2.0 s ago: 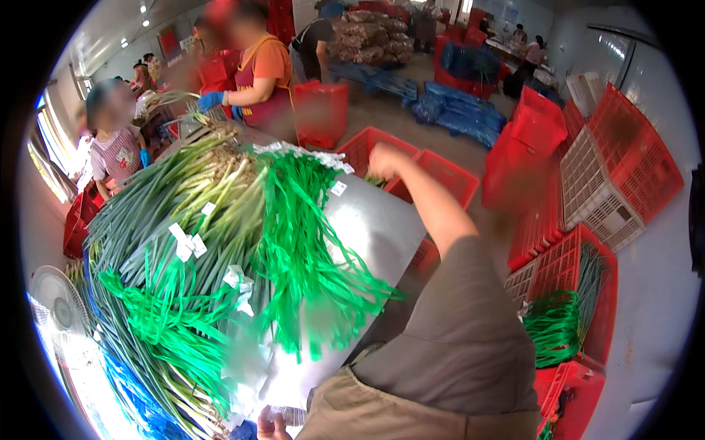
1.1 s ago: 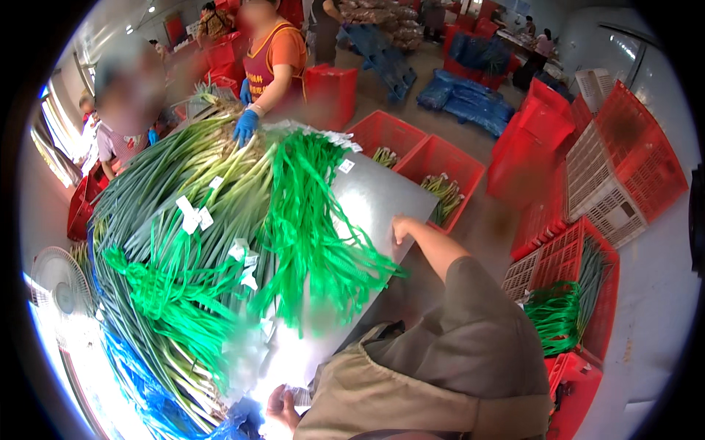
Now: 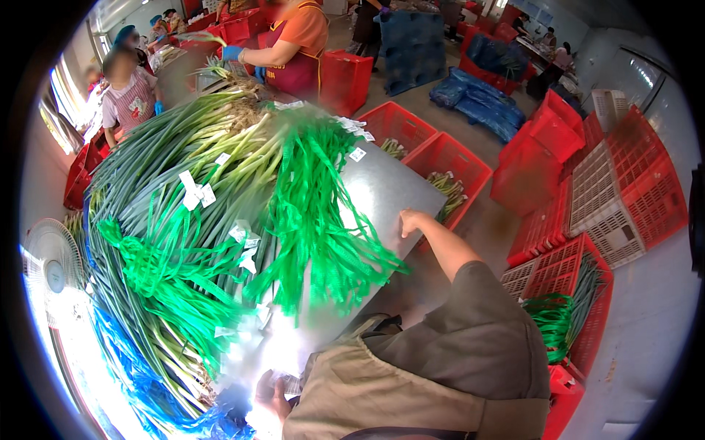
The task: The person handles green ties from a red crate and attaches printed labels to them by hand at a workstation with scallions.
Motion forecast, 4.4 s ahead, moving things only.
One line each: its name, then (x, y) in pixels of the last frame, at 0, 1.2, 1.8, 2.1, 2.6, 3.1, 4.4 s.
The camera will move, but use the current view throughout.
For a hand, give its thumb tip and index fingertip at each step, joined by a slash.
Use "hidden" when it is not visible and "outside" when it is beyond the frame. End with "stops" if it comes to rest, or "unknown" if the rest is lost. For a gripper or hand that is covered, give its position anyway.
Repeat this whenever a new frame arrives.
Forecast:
white strip of printed labels: (289, 386) (287, 391) (287, 397) (291, 396) (279, 385) (282, 384) (285, 347)
white barcode label: hidden hidden hidden hidden hidden (268, 285) (243, 301)
left hand: (284, 381)/(272, 372) (272, 392)/(259, 387) (279, 396)/(267, 390) (281, 393)/(268, 387) (263, 392)/(265, 381) (270, 384)/(276, 377) (281, 340)/(281, 336)
right hand: (404, 236)/(404, 221) (283, 386)/(271, 380) (283, 391)/(278, 390) (282, 389)/(278, 387) (286, 383)/(284, 382) (271, 277)/(276, 274) (261, 300)/(246, 291)

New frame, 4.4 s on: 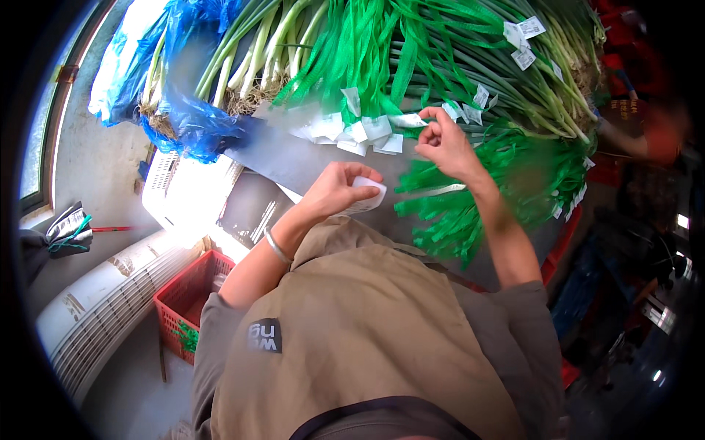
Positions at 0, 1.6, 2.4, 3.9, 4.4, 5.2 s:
white strip of printed labels: (367, 195) (307, 179) (313, 181) (314, 178) (320, 184) (315, 178)
white barcode label: hidden (308, 188) (385, 115) (481, 96) (481, 96) hidden
left hand: (377, 189)/(378, 184) (291, 159)/(312, 160) (298, 161)/(315, 164) (300, 152)/(315, 152) (320, 188)/(323, 174) (305, 158)/(320, 152)
right hand: (417, 147)/(421, 122) (328, 182)/(323, 168) (397, 115)/(399, 118) (413, 143)/(411, 146) (413, 133)/(417, 132) (339, 188)/(337, 181)

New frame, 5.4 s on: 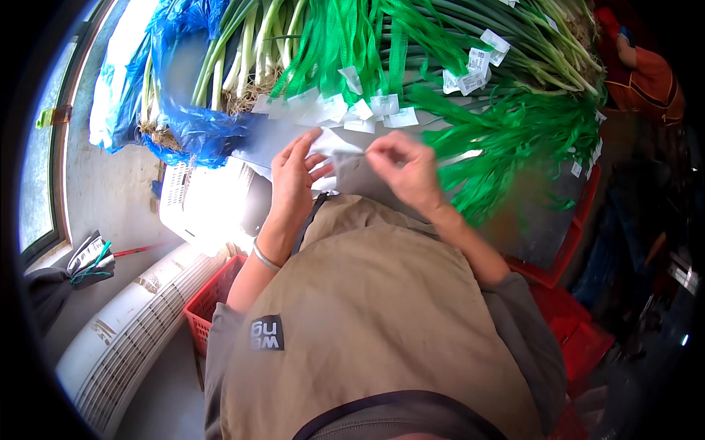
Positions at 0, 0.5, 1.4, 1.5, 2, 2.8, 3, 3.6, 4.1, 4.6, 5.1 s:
white strip of printed labels: (334, 152) (335, 153) hidden hidden hidden hidden hidden (323, 186) (322, 182) (333, 176) (336, 166)
white barcode label: (350, 167) (379, 101) hidden hidden hidden hidden hidden hidden hidden hidden hidden
white barcode label: hidden hidden hidden hidden hidden hidden hidden (430, 127) (398, 119) hidden hidden
left hand: (308, 137)/(320, 133) (312, 161)/(309, 137) (284, 147)/(295, 128) (286, 146)/(295, 128) (286, 139)/(300, 125) (300, 150)/(322, 152) (292, 147)/(323, 149) (316, 174)/(329, 175) (327, 183)/(329, 170) (331, 160)/(339, 151) (318, 151)/(330, 145)
right hand: (378, 148)/(378, 145) (389, 99)/(393, 99) (320, 175)/(316, 162) (322, 179)/(319, 168) (329, 176)/(326, 167) (331, 174)/(330, 167) (328, 182)/(330, 175) (444, 125)/(444, 130) (412, 118)/(419, 117) (544, 65)/(554, 38) (352, 166)/(350, 159)

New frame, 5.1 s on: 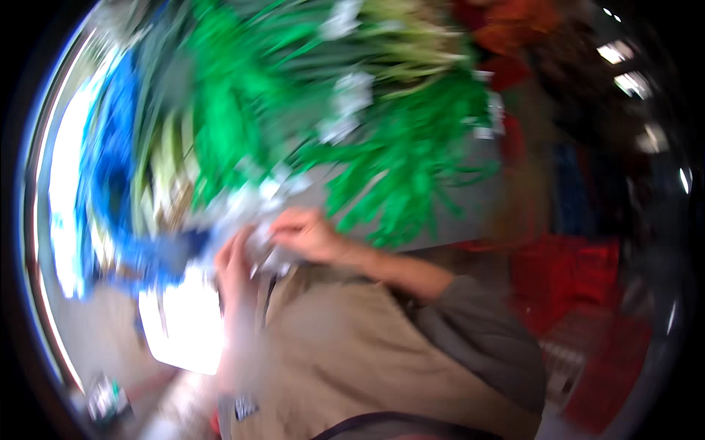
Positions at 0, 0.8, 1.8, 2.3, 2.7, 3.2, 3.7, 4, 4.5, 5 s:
white strip of printed labels: (264, 244) hidden (258, 254) (263, 257) (265, 269) (266, 257) (273, 249) (270, 254) (276, 258) (272, 253)
white barcode label: hidden hidden (305, 179) (294, 189) (325, 144) (346, 135) stops
left hand: (245, 239)/(253, 229) (259, 226)/(266, 218) (243, 246)/(254, 243) (252, 248)/(262, 248) (253, 240)/(257, 240) (269, 241)/(270, 230) (258, 215)/(278, 226) (252, 212)/(276, 232) (262, 222)/(280, 241) (272, 218)/(281, 234)
right hand: (276, 239)/(273, 234) (280, 238)/(278, 232) (317, 170)/(321, 174) (302, 181)/(305, 183) (321, 135)/(308, 111) (598, 226)/(605, 230) (606, 272)/(604, 274) (602, 251)/(602, 254) (610, 243)/(613, 246) (646, 314)/(642, 314)

